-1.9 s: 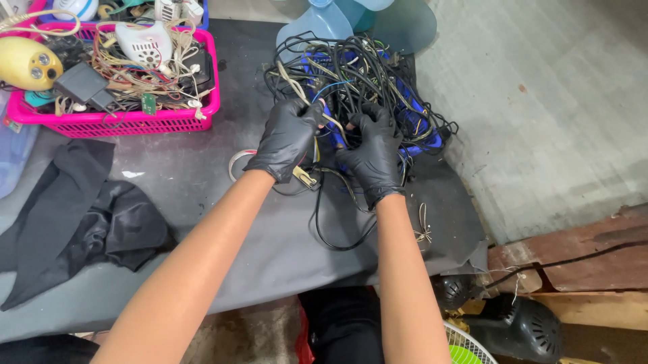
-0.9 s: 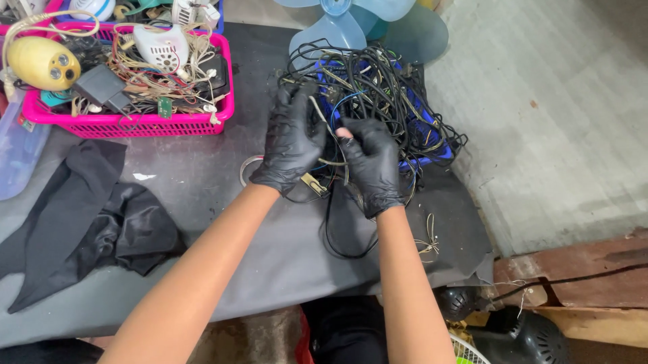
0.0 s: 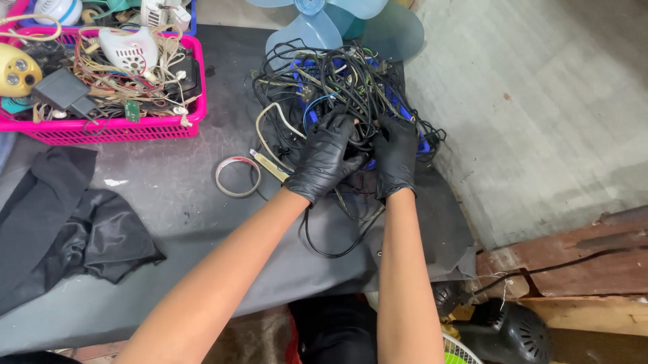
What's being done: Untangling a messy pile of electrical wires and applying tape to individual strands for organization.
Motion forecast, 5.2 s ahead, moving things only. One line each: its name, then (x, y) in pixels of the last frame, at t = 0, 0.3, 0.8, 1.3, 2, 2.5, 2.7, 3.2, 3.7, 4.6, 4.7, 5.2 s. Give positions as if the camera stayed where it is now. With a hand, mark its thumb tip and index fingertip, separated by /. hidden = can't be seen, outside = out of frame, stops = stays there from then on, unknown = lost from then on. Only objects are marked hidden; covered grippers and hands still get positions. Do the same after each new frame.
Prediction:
left hand: (359, 155)/(359, 127) (359, 154)/(350, 138) (358, 152)/(346, 146) (356, 156)/(346, 150) (366, 146)/(359, 121) (332, 119)/(312, 78) (329, 114)/(305, 74) (325, 104)/(336, 86) (345, 112)/(334, 66) (361, 131)/(355, 100) (359, 132)/(347, 112) (359, 128)/(344, 73)
right hand: (377, 132)/(375, 118) (375, 129)/(371, 121) (376, 124)/(379, 123) (436, 112)/(437, 106) (357, 116)/(368, 115) (374, 120)/(378, 115) (370, 119)/(374, 114) (330, 138)/(327, 132) (357, 128)/(354, 122) (354, 93)/(355, 93) (366, 89)/(363, 95) (435, 79)/(427, 94)

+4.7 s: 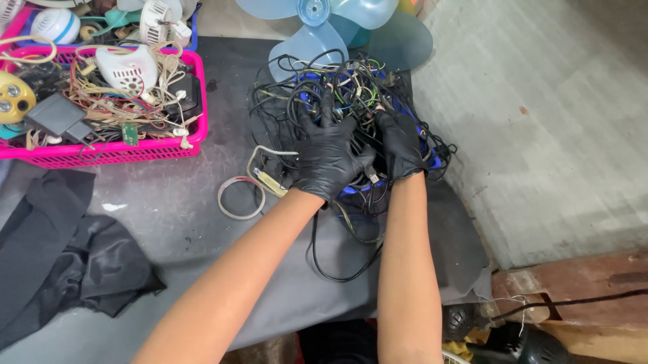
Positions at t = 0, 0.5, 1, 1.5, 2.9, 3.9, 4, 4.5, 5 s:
long beige cable: hidden (411, 113) (411, 87) (365, 128) (355, 177) (365, 182) (365, 186) (364, 190) (344, 193)
left hand: (367, 152)/(355, 131) (368, 149)/(351, 92) (375, 153)/(351, 91) (366, 117)/(371, 113) (373, 116)/(373, 115) (396, 117)/(385, 100) (390, 121)/(382, 109) (374, 112)/(378, 113) (359, 112)/(378, 82)
right hand: (374, 105)/(370, 110) (449, 98)/(440, 113) (426, 87)/(431, 105) (393, 100)/(388, 107) (370, 112)/(370, 108) (391, 116)/(386, 94) (385, 114)/(387, 113) (366, 125)/(369, 117) (378, 112)/(381, 103)

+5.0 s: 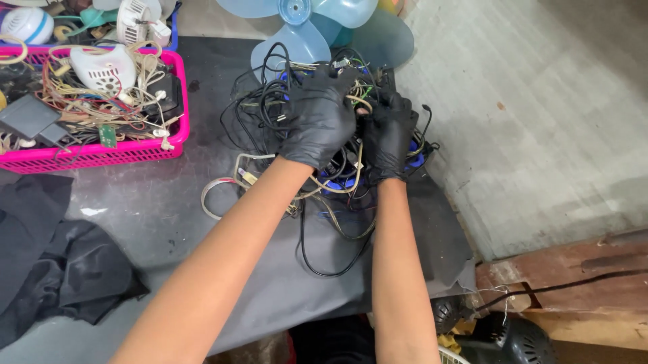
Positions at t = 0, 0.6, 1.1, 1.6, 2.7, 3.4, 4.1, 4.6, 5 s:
long beige cable: (329, 188) (318, 196) (271, 131) (263, 127) (244, 134) (228, 134) (221, 142) (195, 116) (202, 113)
left hand: (342, 107)/(360, 78) (354, 109)/(361, 95) (331, 92)/(353, 50) (348, 89)/(351, 92) (358, 125)/(349, 129) (375, 109)/(354, 105) (355, 114)/(350, 117) (377, 122)/(360, 97) (365, 115)/(359, 119)
right hand: (361, 107)/(364, 98) (364, 120)/(359, 115) (362, 110)/(363, 113) (353, 111)/(357, 105) (351, 115)/(355, 110) (360, 101)/(372, 94) (360, 117)/(365, 107) (362, 113)/(364, 116) (358, 110)/(366, 109)

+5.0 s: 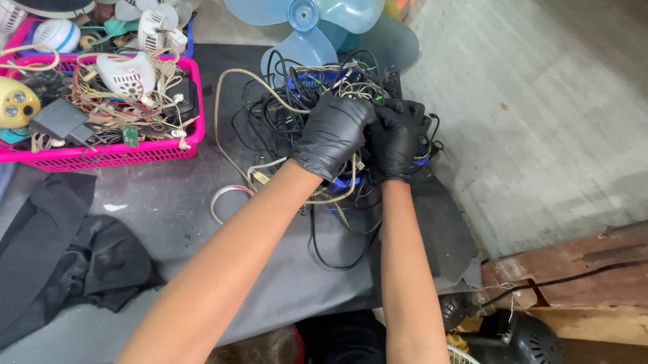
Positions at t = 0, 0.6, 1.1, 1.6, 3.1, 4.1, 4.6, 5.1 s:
long beige cable: (217, 113) (227, 128) (217, 128) (217, 133) (206, 133) (209, 142) stops
left hand: (370, 114)/(365, 118) (384, 99)/(372, 115) (365, 131)/(359, 138) (380, 114)/(359, 119) (362, 116)/(361, 118) (368, 117)/(364, 102) (370, 114)/(368, 112) (361, 112)/(348, 103)
right hand: (364, 110)/(371, 109) (367, 112)/(376, 107) (364, 110)/(370, 109) (371, 124)/(368, 127) (370, 119)/(373, 113) (371, 106)/(375, 109) (364, 107)/(374, 110) (391, 102)/(393, 104)

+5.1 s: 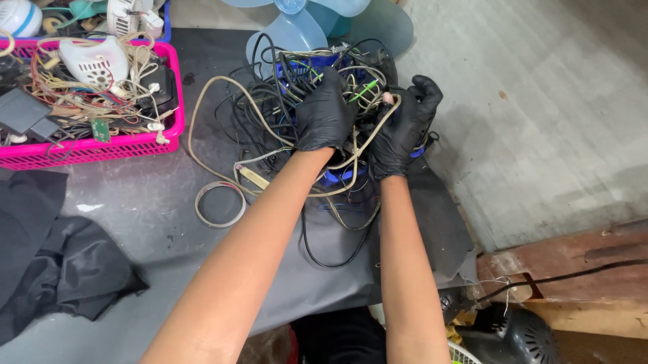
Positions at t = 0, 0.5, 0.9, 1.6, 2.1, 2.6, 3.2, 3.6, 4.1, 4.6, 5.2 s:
long beige cable: (190, 133) (194, 135) (195, 138) (195, 141) (200, 140) stops
green wire: (364, 91) (364, 101) (368, 98) (367, 93) (366, 95) (366, 93) (373, 90) (367, 87) (367, 88) (374, 93) (375, 102)
left hand: (355, 102)/(341, 91) (371, 112)/(375, 86) (370, 109)/(367, 81) (364, 108)/(362, 88) (361, 103)/(361, 88) (363, 96)/(358, 85) (360, 100)/(360, 90) (348, 94)/(352, 89) (342, 87)/(353, 83) (351, 96)/(353, 84) (366, 111)/(363, 100)
right hand: (387, 91)/(389, 93) (373, 92)/(376, 100) (379, 91)/(379, 101) (375, 91)/(379, 93) (360, 105)/(366, 104) (393, 93)/(387, 107) (365, 107)/(370, 98) (366, 100)/(364, 95) (352, 103)/(359, 95) (360, 102)/(373, 84) (375, 103)/(374, 92)

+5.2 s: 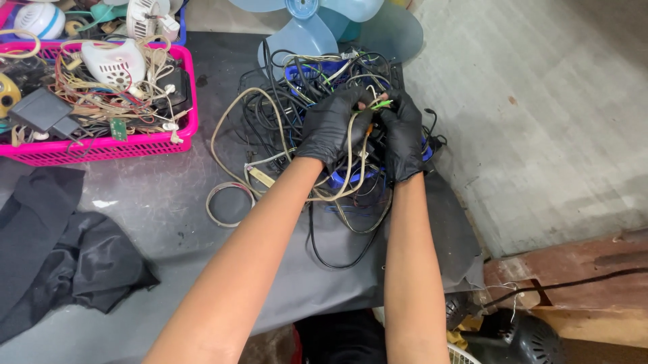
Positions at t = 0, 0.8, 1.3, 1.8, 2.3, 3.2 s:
green wire: (382, 104) (376, 101) (370, 103) (385, 96) (407, 82) (310, 156)
left hand: (373, 113)/(370, 102) (364, 106)/(368, 98) (361, 103)/(363, 92) (365, 111)/(369, 94) (352, 105)/(367, 90) (326, 153)/(336, 137)
right hand: (381, 106)/(381, 95) (372, 103)/(376, 95) (375, 94)/(377, 90) (404, 86)/(409, 87) (442, 74)/(442, 77) (335, 103)/(338, 106)

